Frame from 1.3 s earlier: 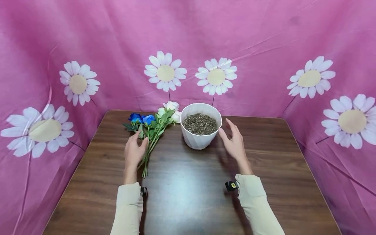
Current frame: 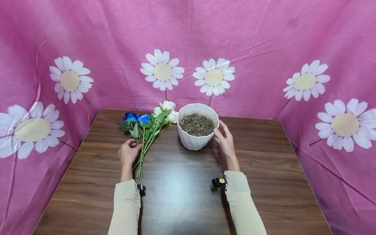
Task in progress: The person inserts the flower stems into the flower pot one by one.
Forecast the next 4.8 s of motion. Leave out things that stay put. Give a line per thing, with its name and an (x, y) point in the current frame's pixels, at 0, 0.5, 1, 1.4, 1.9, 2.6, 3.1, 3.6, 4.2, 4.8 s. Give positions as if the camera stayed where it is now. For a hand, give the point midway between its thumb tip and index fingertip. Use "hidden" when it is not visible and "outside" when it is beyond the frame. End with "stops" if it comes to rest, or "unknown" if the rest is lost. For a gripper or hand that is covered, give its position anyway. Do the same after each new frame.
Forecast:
dark blue rose: (133, 128) (131, 129) (131, 127) (128, 124) (127, 118) (122, 107) (130, 101) (129, 96) (133, 85) (146, 73)
left hand: (140, 143) (138, 142) (138, 141) (136, 139) (132, 132) (131, 121) (143, 115) (142, 106) (148, 98) (159, 88)

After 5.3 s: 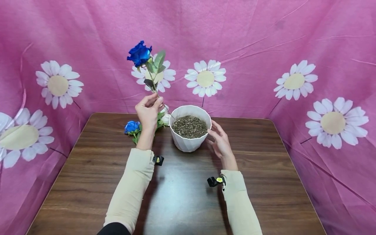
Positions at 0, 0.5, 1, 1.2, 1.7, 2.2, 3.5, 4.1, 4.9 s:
dark blue rose: (151, 78) (165, 81) (172, 85) (175, 86) (181, 88) (187, 88) (186, 87) (193, 86) (193, 86)
left hand: (163, 94) (173, 96) (179, 99) (181, 99) (186, 101) (188, 103) (189, 101) (172, 105) (154, 124)

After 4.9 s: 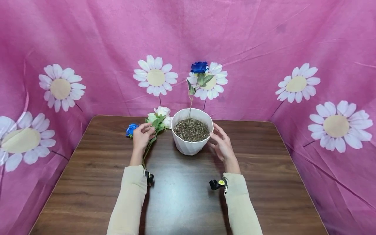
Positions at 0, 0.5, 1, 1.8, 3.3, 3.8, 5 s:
white rose: (158, 121) (158, 121) (155, 125) (149, 120) (143, 105) (141, 104) (155, 90)
left hand: (156, 126) (151, 136) (152, 138) (151, 129) (151, 112) (148, 108) (162, 97)

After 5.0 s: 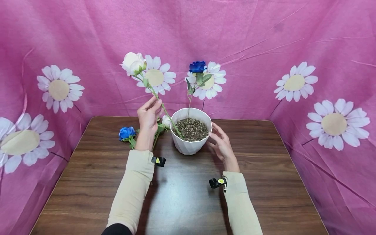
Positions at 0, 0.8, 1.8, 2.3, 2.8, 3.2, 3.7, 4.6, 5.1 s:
white rose: (152, 90) (166, 83) (180, 87) (183, 89) (183, 89) (182, 89) (182, 88) (187, 90) (182, 87)
left hand: (160, 97) (176, 95) (187, 102) (188, 104) (188, 104) (187, 103) (187, 103) (190, 104) (181, 108)

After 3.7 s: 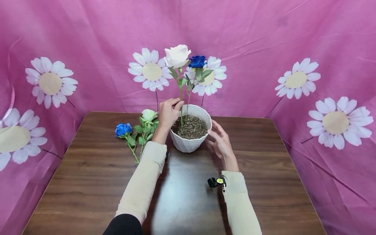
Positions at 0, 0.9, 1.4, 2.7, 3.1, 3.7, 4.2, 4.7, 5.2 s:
pale green rose: (146, 129) (146, 129) (146, 129) (146, 129) (146, 129) (147, 132) (142, 125) (133, 115) (130, 111)
left hand: (186, 100) (190, 100) (180, 105) (147, 141) (144, 142) (146, 140) (146, 131) (142, 122) (138, 115)

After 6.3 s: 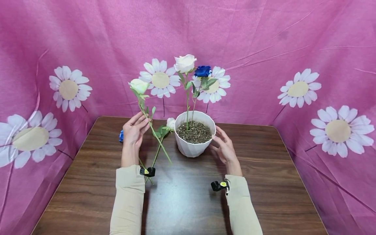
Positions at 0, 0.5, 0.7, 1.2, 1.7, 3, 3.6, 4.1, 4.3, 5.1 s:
pale green rose: (144, 110) (143, 107) (143, 107) (144, 104) (145, 102) (185, 94) (191, 94) (191, 96) stops
left hand: (147, 115) (147, 110) (147, 108) (150, 105) (154, 106) (188, 105) (193, 106) stops

